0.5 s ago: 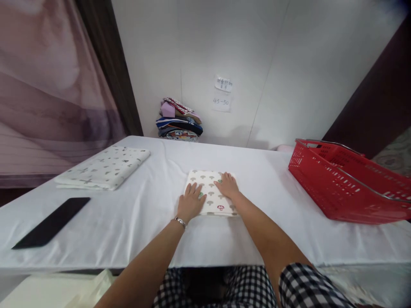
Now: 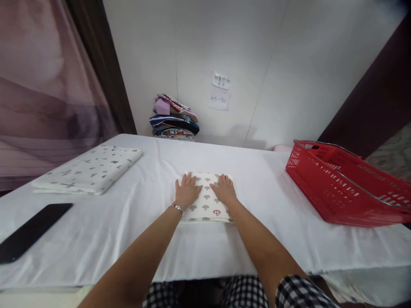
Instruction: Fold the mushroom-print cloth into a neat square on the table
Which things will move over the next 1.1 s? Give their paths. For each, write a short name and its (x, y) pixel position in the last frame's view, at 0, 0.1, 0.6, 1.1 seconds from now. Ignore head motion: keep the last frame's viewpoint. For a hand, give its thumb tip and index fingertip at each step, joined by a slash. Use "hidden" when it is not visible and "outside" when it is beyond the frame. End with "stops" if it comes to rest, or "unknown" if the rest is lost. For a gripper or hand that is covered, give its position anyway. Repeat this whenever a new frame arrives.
right hand: (212, 185)/(219, 177) (211, 185)/(219, 177) (220, 184)/(230, 177) (197, 184)/(202, 176)

